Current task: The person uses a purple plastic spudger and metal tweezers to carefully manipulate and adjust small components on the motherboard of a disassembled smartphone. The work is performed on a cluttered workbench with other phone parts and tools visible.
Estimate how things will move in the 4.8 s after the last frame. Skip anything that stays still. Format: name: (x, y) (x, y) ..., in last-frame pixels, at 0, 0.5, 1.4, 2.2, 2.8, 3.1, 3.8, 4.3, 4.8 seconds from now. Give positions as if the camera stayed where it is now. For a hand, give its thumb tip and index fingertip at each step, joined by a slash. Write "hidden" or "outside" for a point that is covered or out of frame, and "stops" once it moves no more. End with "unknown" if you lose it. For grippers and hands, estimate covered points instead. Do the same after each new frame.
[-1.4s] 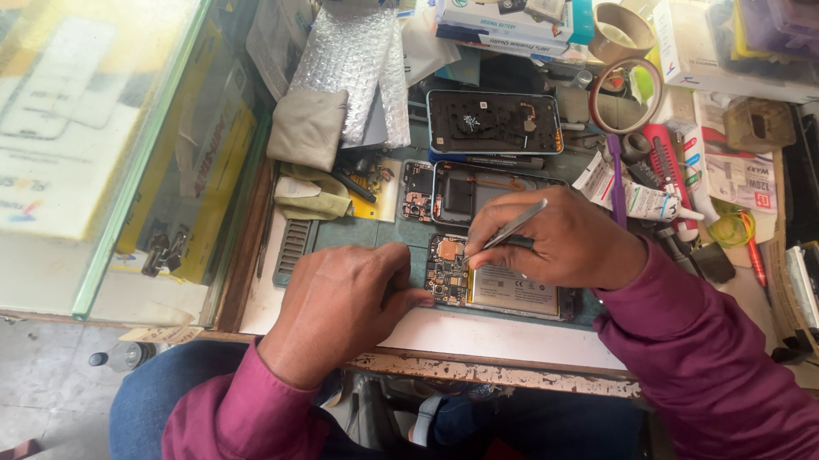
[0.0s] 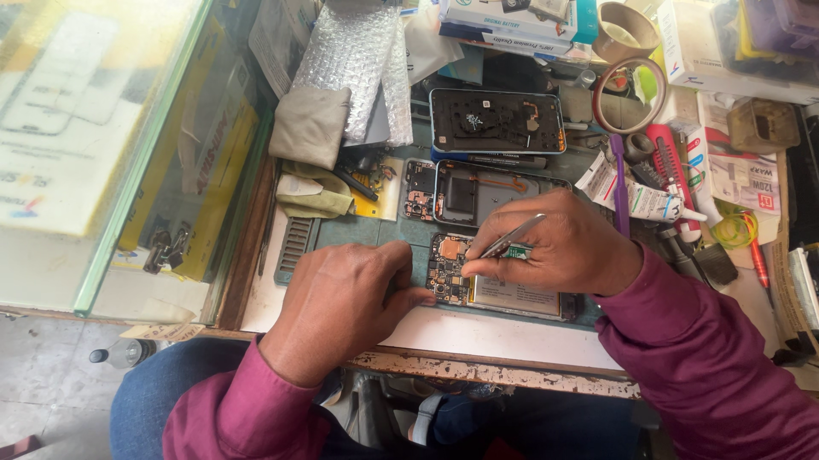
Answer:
metal tweezers: (509, 238) (514, 239) (523, 242) (555, 223) hidden hidden (508, 198) (541, 206) (515, 224)
left hand: (433, 294)/(394, 284) (433, 294)/(395, 284) (432, 295)/(395, 283) (451, 284)/(419, 267) (463, 268)/(429, 253) (464, 266)/(430, 251) (463, 268)/(429, 253) (453, 282)/(420, 264) (437, 293)/(402, 281)
right hand: (473, 277)/(478, 255) (474, 276)/(480, 256) (477, 279)/(486, 260) (502, 262)/(503, 253) (474, 231)/(476, 256) (471, 231)/(464, 251) (476, 214)/(466, 215) (508, 219)/(484, 205) (483, 247)/(465, 223)

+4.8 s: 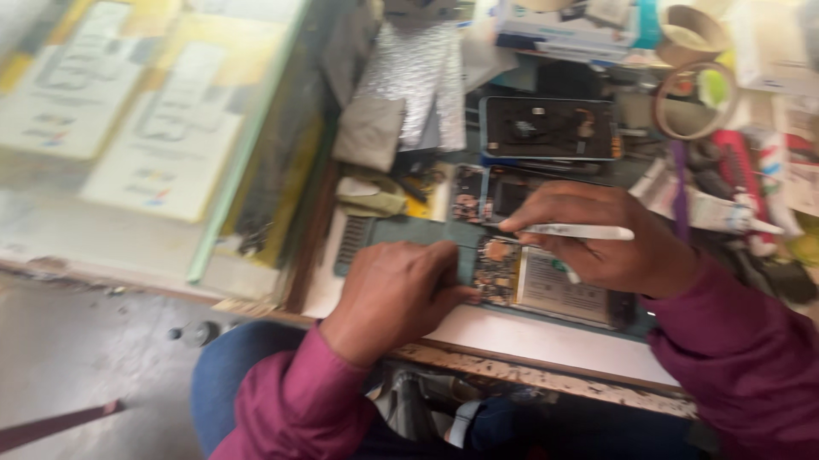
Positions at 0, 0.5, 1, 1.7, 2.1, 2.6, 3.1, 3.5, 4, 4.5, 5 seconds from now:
metal tweezers: (561, 230) (550, 223) (545, 221) (544, 224) (542, 224) (544, 229) (545, 221) stops

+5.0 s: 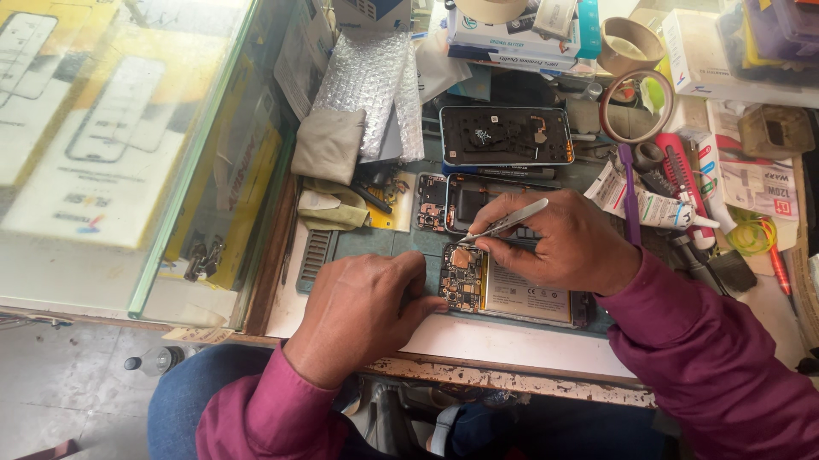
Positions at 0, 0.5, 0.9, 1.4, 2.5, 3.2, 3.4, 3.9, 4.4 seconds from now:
metal tweezers: (505, 221) (506, 226) (491, 219) (485, 219) (508, 223) stops
right hand: (484, 250)/(478, 227) (482, 251)/(478, 235) (476, 248)/(473, 220) (476, 246)/(472, 219) (493, 240)/(504, 220) stops

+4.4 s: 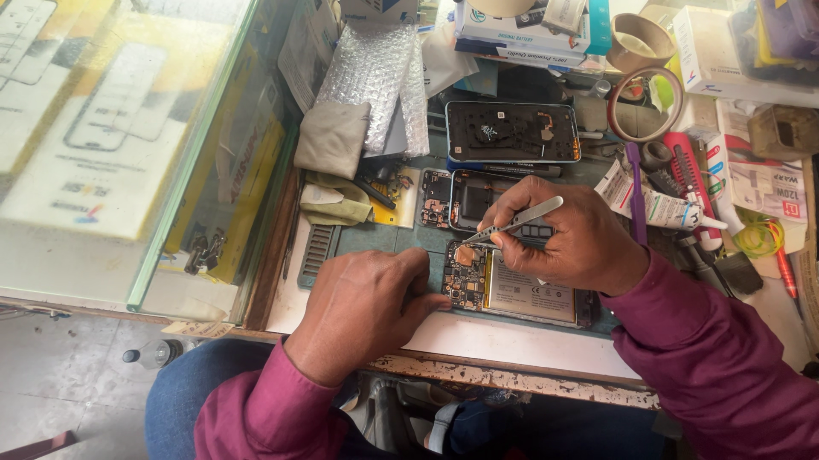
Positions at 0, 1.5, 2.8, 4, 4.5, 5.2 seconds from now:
right hand: (496, 241)/(505, 221) (486, 250)/(484, 232) stops

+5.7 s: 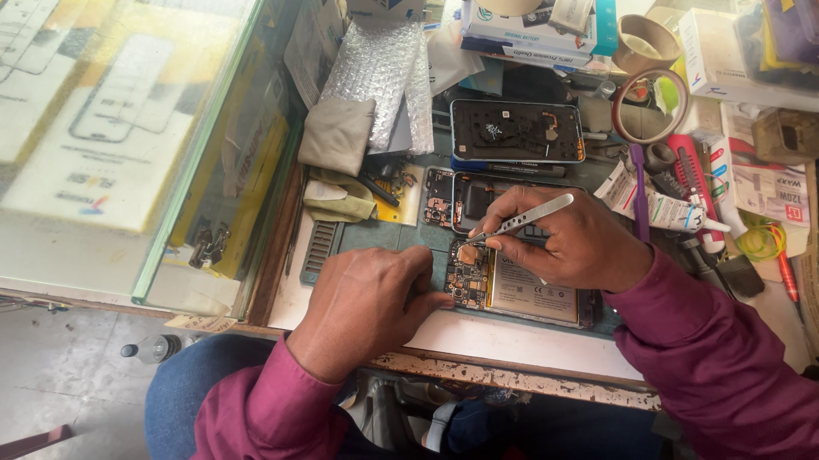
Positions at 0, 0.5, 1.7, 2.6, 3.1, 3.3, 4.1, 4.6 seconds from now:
metal tweezers: (521, 220) (517, 225) (536, 215) (512, 251) (510, 263) (513, 263) (523, 268) (515, 255)
right hand: (493, 247)/(492, 229) (490, 251)/(488, 231) (498, 249)/(501, 232) (482, 285)/(482, 262) (485, 298)/(486, 275) (486, 298)/(490, 276) (478, 296)/(498, 276) (464, 290)/(493, 265)

